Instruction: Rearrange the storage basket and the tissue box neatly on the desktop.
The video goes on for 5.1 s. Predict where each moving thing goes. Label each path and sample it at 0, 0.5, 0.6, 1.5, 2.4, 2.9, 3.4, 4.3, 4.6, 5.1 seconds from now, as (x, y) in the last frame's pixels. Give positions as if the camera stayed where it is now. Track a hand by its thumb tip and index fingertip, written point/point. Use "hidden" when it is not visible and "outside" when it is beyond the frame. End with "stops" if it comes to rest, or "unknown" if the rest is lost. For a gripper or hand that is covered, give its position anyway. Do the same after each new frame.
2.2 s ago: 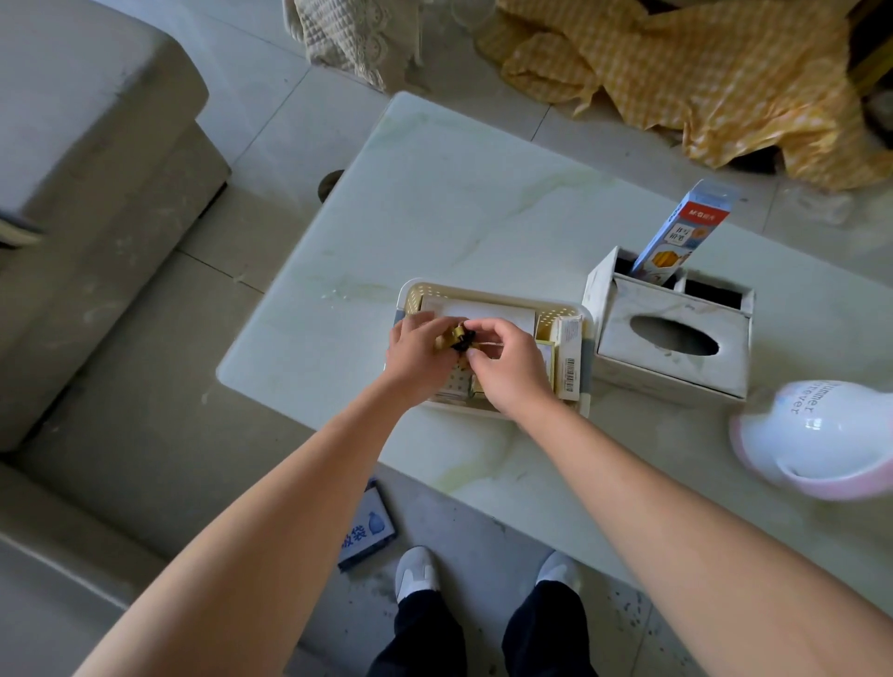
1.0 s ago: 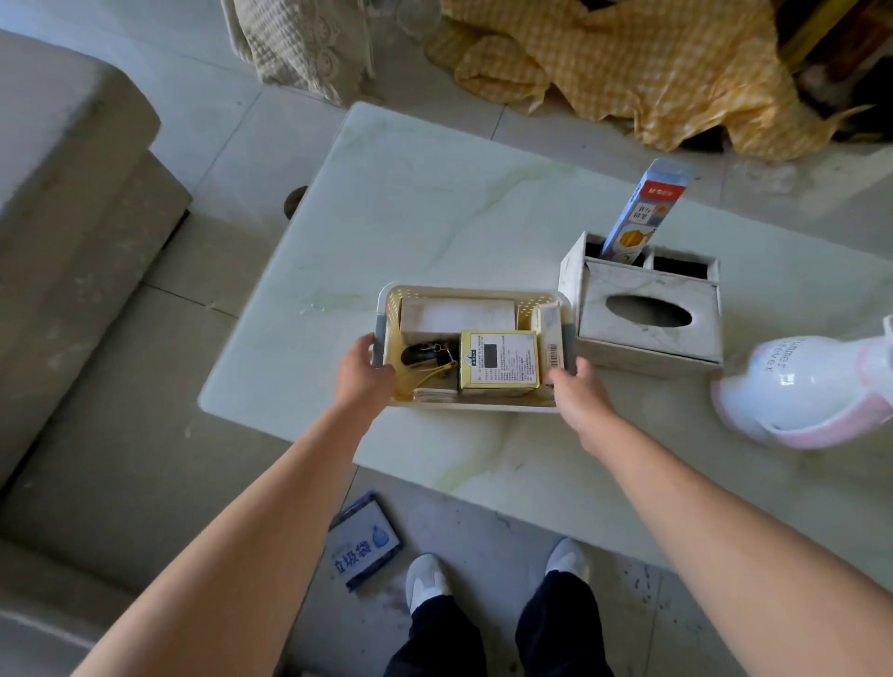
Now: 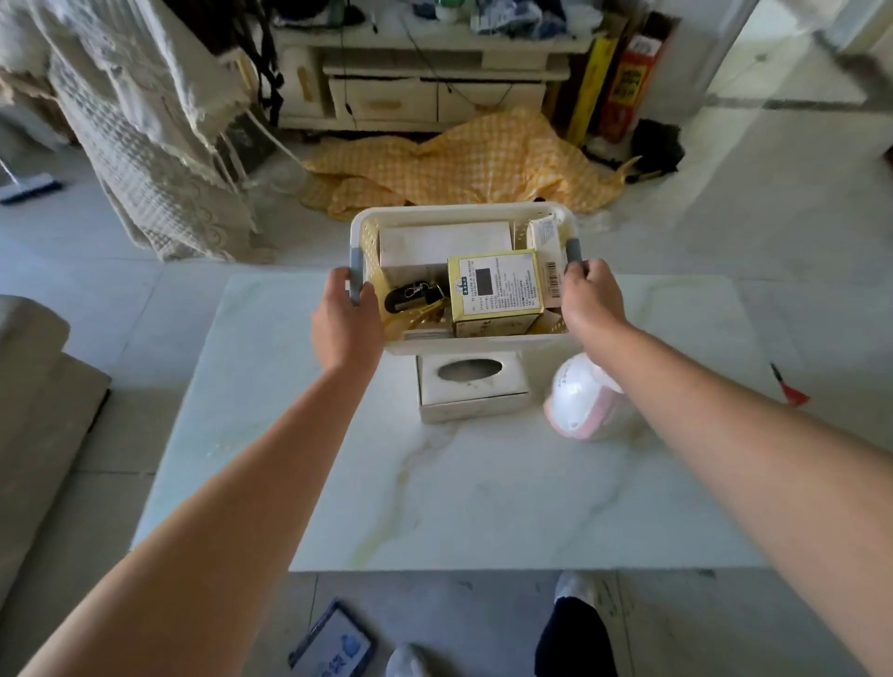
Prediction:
white plastic storage basket: (465, 279) (712, 259) (723, 271) (754, 319) (748, 311) stops
small black remote with yellow strap: (413, 296) (649, 261) (669, 269) (728, 296) (726, 289) stops
marble-patterned tissue box: (472, 380) (472, 380) (472, 380) (472, 380) (472, 380) (483, 358) (570, 300) (660, 290) stops
left hand: (364, 287)/(359, 273) (633, 255)/(626, 214) (662, 268)/(647, 232) (751, 331)/(715, 308) (460, 333)/(456, 334) (444, 358)/(431, 359) (532, 306)/(528, 304) (616, 304)/(611, 293) (626, 301)/(615, 290) (620, 296)/(608, 288)
right hand: (580, 260)/(573, 274) (804, 255)/(777, 286) (809, 278)/(791, 303) (793, 355)/(801, 353) (539, 305)/(539, 312) (516, 334)/(507, 341) (599, 290)/(598, 293) (710, 283)/(713, 268) (716, 283)/(703, 271) (714, 271)/(712, 259)

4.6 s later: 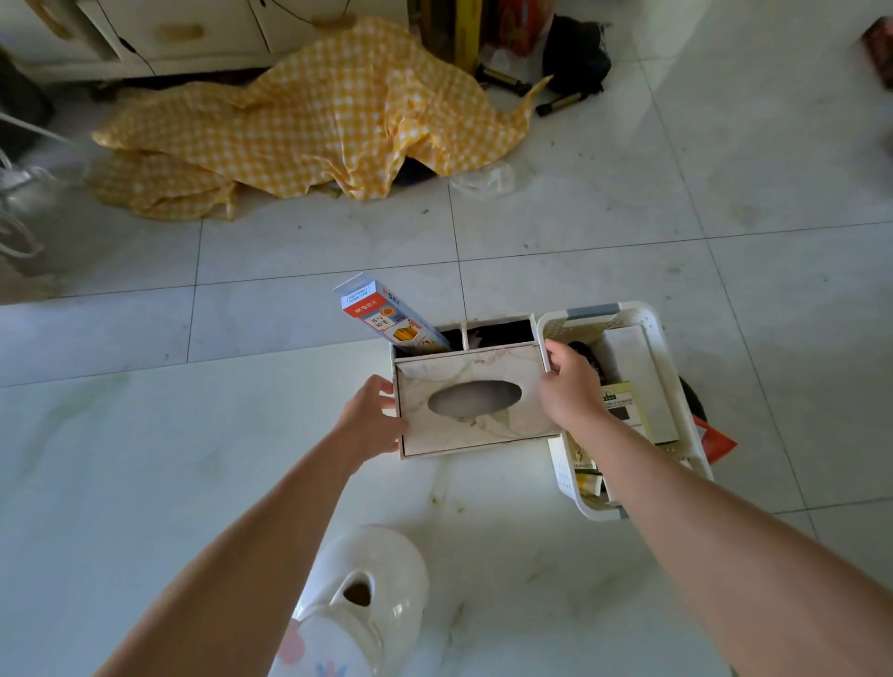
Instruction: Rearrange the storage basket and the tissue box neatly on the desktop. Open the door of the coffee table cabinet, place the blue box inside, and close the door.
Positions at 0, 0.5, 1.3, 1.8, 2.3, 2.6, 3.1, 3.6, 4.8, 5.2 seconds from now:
white and pink thermos jug: (352, 614) (352, 614) (353, 621) (381, 642) (531, 624) (586, 596) (594, 579) (604, 583) hidden hidden
left hand: (408, 426)/(401, 397) (398, 420)/(394, 390) (314, 592)/(335, 600) (342, 596)/(360, 587) (493, 561)/(490, 571) (548, 536)/(544, 559) (559, 528)/(550, 530) (546, 560)/(541, 554) outside outside
right hand: (554, 368)/(542, 338) (548, 354)/(552, 322) (380, 557)/(371, 575) (399, 578)/(393, 597) (551, 565)/(524, 603) (612, 544)/(569, 571) (631, 536)/(590, 557) (652, 553)/(609, 556) outside outside

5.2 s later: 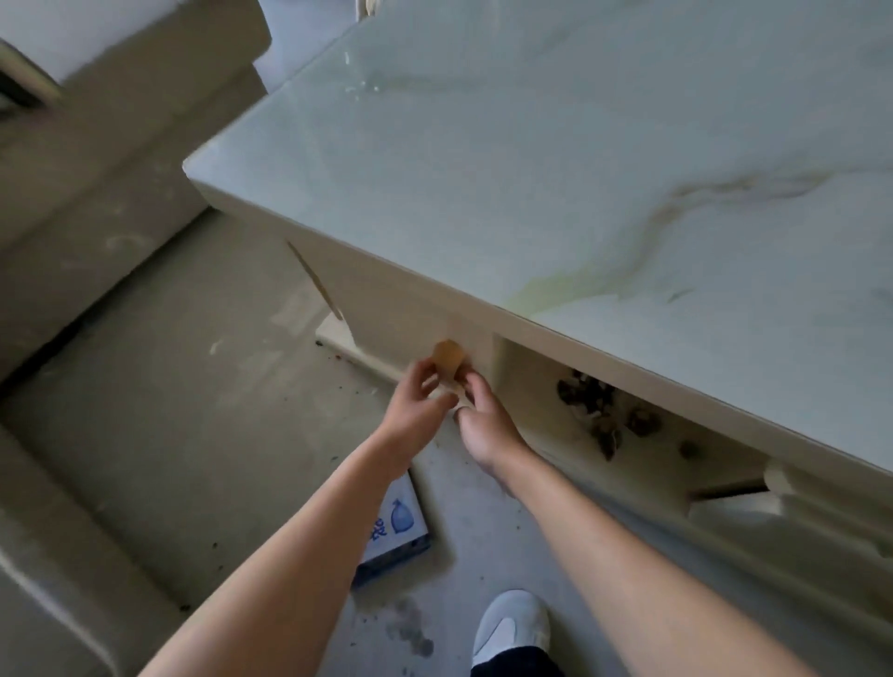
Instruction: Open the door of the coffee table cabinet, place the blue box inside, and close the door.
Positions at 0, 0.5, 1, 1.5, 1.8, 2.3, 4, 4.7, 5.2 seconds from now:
cream cabinet door with wooden handle: (405, 318) (368, 340) (345, 359) (272, 374) (237, 363) (237, 363) (237, 363) (248, 372) (332, 366)
blue box of garbage bags: (391, 528) (391, 528) (391, 528) (391, 528) (391, 528) (366, 515) (423, 327) (409, 349) (409, 349)
left hand: (453, 395)/(446, 363) (419, 428)/(403, 402) (355, 400)/(378, 405) (251, 453)/(288, 438) (265, 485)/(275, 484) (333, 522)/(339, 526) (402, 376)/(397, 351) (186, 435)/(238, 426) (371, 427)/(365, 428)
right hand: (458, 408)/(458, 365) (384, 449)/(401, 410) (393, 413)/(376, 430) (284, 468)/(287, 435) (383, 471)/(379, 449) (405, 509)/(418, 494) (446, 396)/(466, 381) (239, 481)/(248, 422) (377, 436)/(389, 423)

